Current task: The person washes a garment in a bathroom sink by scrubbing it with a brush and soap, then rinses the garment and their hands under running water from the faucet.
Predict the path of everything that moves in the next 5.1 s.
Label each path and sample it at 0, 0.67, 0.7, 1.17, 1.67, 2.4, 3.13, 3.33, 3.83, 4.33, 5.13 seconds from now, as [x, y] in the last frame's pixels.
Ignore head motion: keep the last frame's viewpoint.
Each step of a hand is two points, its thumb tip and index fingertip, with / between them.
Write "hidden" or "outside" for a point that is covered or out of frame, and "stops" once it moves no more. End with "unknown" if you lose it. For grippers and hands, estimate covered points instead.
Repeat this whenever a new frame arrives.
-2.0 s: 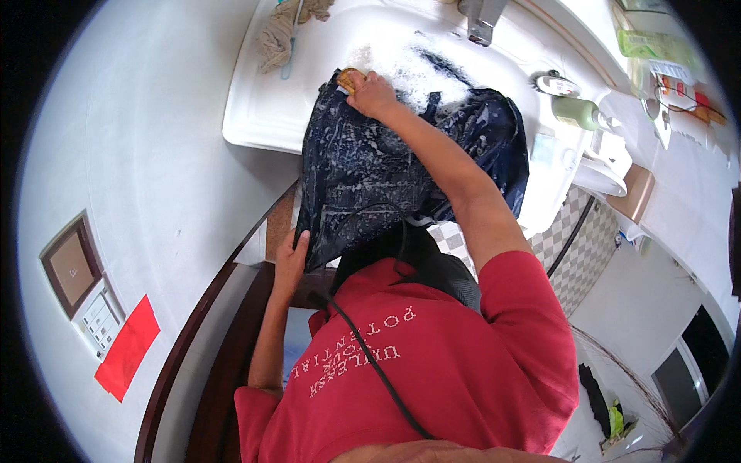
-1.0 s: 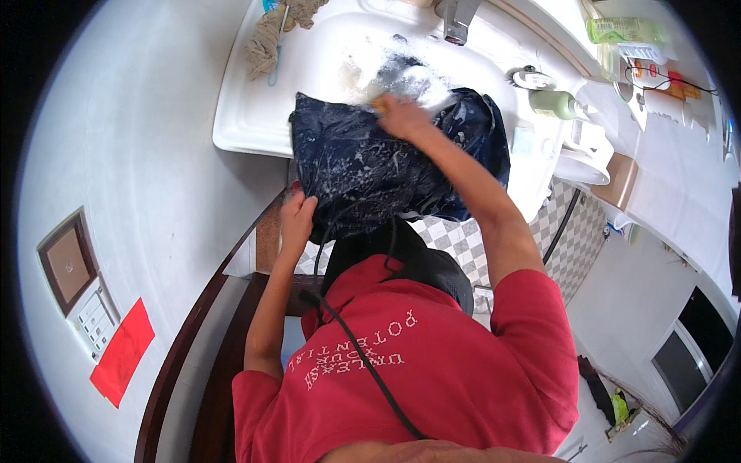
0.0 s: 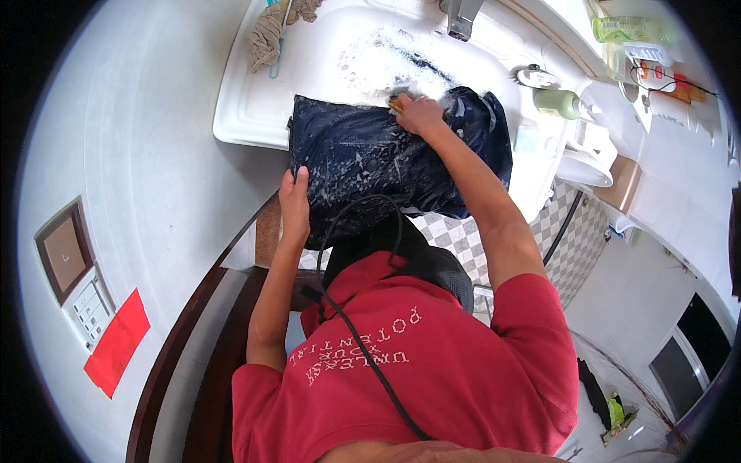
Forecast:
navy garment with grey stripes: [396, 160] [390, 158] [390, 160] [388, 159] [387, 158] [392, 161] [391, 157] [392, 150] [393, 141] stops
amber scrub brush with white bristles: [399, 105] [319, 113] [302, 117] [361, 89] [316, 127] [414, 110] [386, 131] [436, 110] [422, 110] [406, 111] [284, 115]
left hand: [302, 167]/[310, 165] [298, 174]/[304, 169] [298, 174]/[304, 169] [298, 176]/[303, 170] [289, 179]/[295, 175] [289, 181]/[294, 177] [278, 156]/[286, 161] [269, 134]/[276, 136] [281, 113]/[274, 118] [287, 117]/[278, 124] [262, 108]/[265, 117]
right hand: [390, 111]/[394, 97] [325, 130]/[322, 106] [310, 134]/[305, 108] [356, 99]/[359, 84] [320, 133]/[317, 110] [413, 117]/[416, 100] [394, 149]/[392, 125] [428, 115]/[431, 97] [400, 83]/[404, 70] [395, 123]/[400, 102] [296, 127]/[293, 101]

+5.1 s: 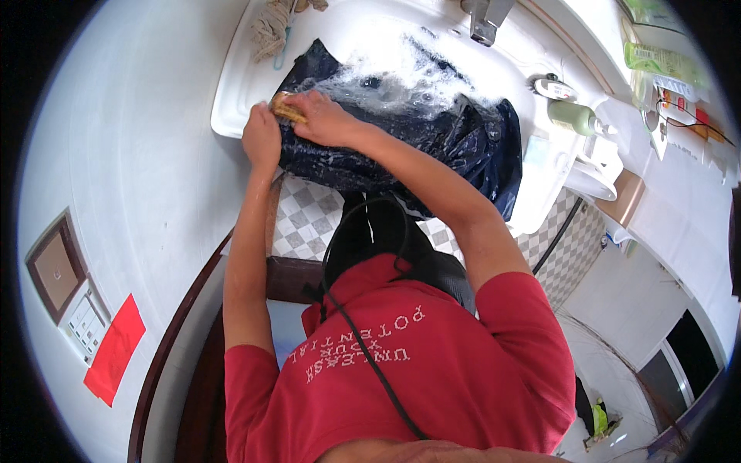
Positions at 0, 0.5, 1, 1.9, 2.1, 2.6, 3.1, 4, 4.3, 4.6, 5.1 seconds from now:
navy garment with grey stripes: [399, 145] [403, 139] [405, 141] [418, 145] [419, 151] [417, 136] [404, 132] [400, 141] [406, 136] [410, 139] [433, 150]
amber scrub brush with white bristles: [289, 109] [294, 85] [417, 99] [415, 96] [389, 101] [418, 87] [407, 84] [413, 89] [325, 106] [352, 88] [366, 103]
left hand: [268, 101]/[269, 110] [288, 108]/[277, 118] [287, 109]/[279, 117] [309, 101]/[297, 105] [349, 82]/[339, 80] [363, 62]/[352, 57] [307, 176]/[293, 160] [300, 165]/[296, 170] [310, 159]/[305, 164] [325, 156]/[311, 164] [345, 185]/[339, 165]
right hand: [302, 122]/[300, 94] [304, 104]/[313, 80] [409, 113]/[412, 97] [402, 108]/[417, 94] [384, 105]/[392, 95] [418, 110]/[435, 84] [406, 99]/[408, 70] [403, 101]/[405, 81] [334, 122]/[328, 95] [348, 96]/[358, 78] [362, 130]/[361, 92]

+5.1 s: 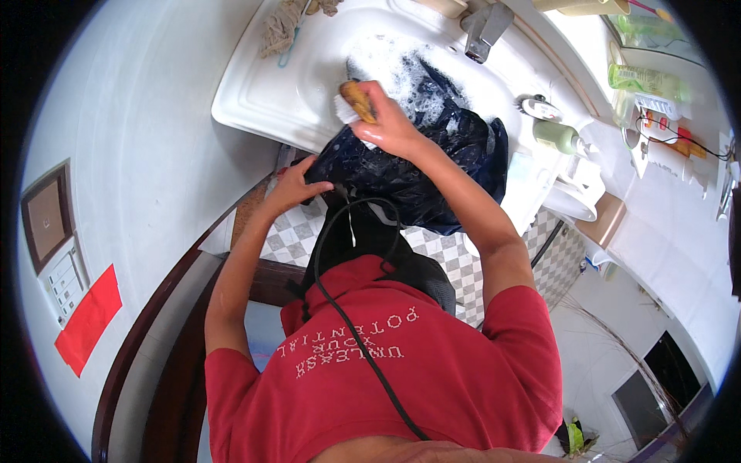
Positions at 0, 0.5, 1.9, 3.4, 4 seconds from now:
navy garment with grey stripes: [417, 156] [406, 159] [381, 147] [371, 148] [373, 144]
amber scrub brush with white bristles: [357, 106] [492, 112] [353, 89] [352, 83] [385, 73]
left hand: [329, 185]/[325, 165] [321, 179]/[318, 156] [281, 108]/[272, 108] [262, 136]/[246, 129] [293, 81]/[278, 92]
right hand: [350, 131]/[353, 96] [471, 118]/[496, 85] [347, 99]/[351, 83] [353, 88]/[367, 65] [379, 90]/[396, 68]

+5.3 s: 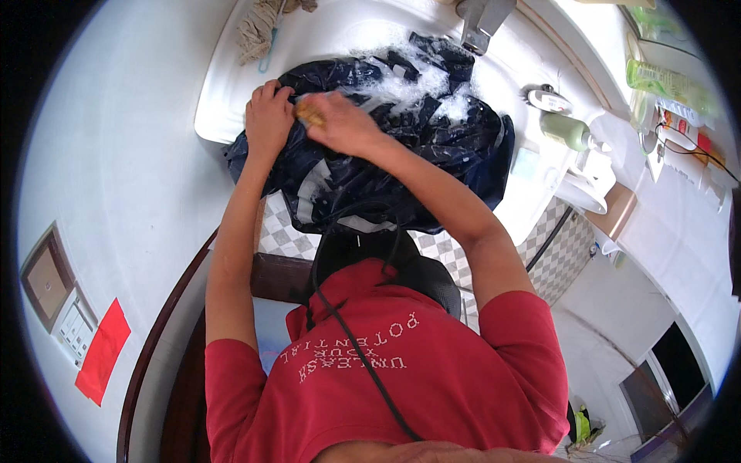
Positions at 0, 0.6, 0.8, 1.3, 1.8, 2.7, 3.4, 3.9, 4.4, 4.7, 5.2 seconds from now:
navy garment with grey stripes: [382, 145] [378, 141] [378, 144] [372, 149] [372, 148] [386, 143] [394, 139] [381, 136] [353, 137] [349, 132] [339, 126]
amber scrub brush with white bristles: [310, 113] [337, 96] [392, 76] [381, 94] [332, 105] [401, 79] [515, 41] [524, 53] stops
left hand: [288, 104]/[291, 92] [303, 116]/[299, 117] [334, 141]/[331, 140] [361, 169]/[360, 164] [344, 176]/[348, 167] [344, 178]/[346, 172] [343, 172]/[345, 167] [371, 195]/[360, 150] [325, 173]/[320, 139] [313, 155]/[304, 123] [334, 150]/[320, 105]
right hand: [323, 121]/[327, 97] [337, 103]/[339, 80] [386, 86]/[394, 68] [381, 101]/[382, 83] [341, 114]/[333, 89] [397, 93]/[402, 73] [503, 55]/[511, 34] [435, 130]/[486, 117] [396, 112]/[380, 116] [402, 94]/[386, 96] [389, 70]/[400, 77]

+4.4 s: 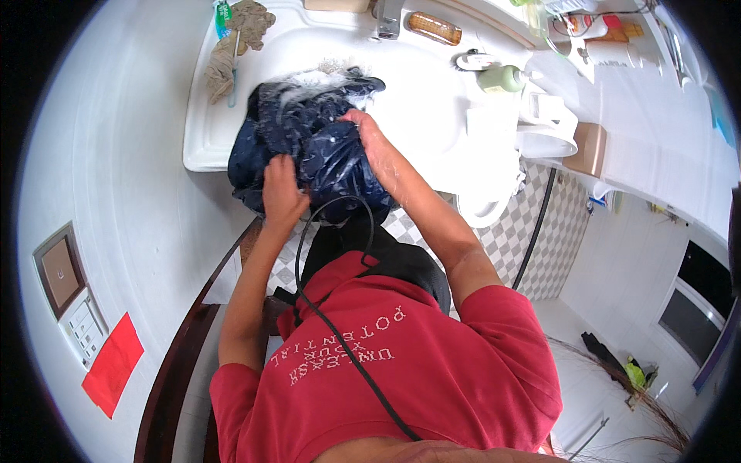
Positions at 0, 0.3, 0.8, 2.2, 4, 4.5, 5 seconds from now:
navy garment with grey stripes: [313, 145] [309, 142] [301, 142] stops
left hand: [299, 184]/[286, 154] [283, 168]/[269, 143] [301, 162]/[279, 126] [296, 175]/[282, 144] [299, 147]/[288, 117] [295, 144]/[284, 115] [294, 143]/[283, 115]
right hand: [342, 113]/[330, 121] [345, 98]/[332, 104] [330, 84]/[344, 89] [357, 92]/[357, 91] [402, 142]/[410, 131] [399, 142]/[407, 135] [399, 141]/[406, 136]

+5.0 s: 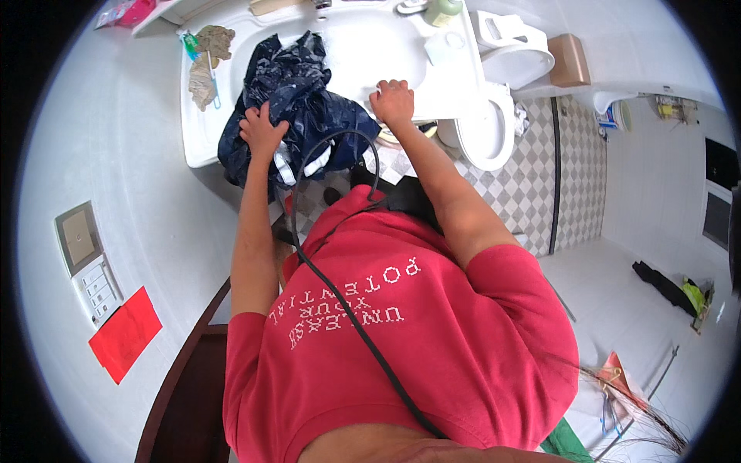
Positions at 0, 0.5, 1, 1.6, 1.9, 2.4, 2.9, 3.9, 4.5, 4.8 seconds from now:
left hand: [283, 123]/[266, 103] [279, 123]/[261, 102] [269, 126]/[252, 105] [267, 123]/[248, 106] [264, 123]/[245, 106] [266, 123]/[246, 107] [277, 128]/[259, 108] [282, 127]/[265, 108] [280, 125]/[270, 109] [281, 136]/[272, 117]
right hand: [376, 93]/[382, 88] [373, 93]/[377, 88] [366, 97]/[371, 94] [362, 97]/[368, 92] [360, 97]/[367, 93] [361, 97]/[367, 93] [369, 98]/[375, 95] [374, 97]/[379, 95] [351, 94]/[361, 91] [293, 66]/[291, 87]

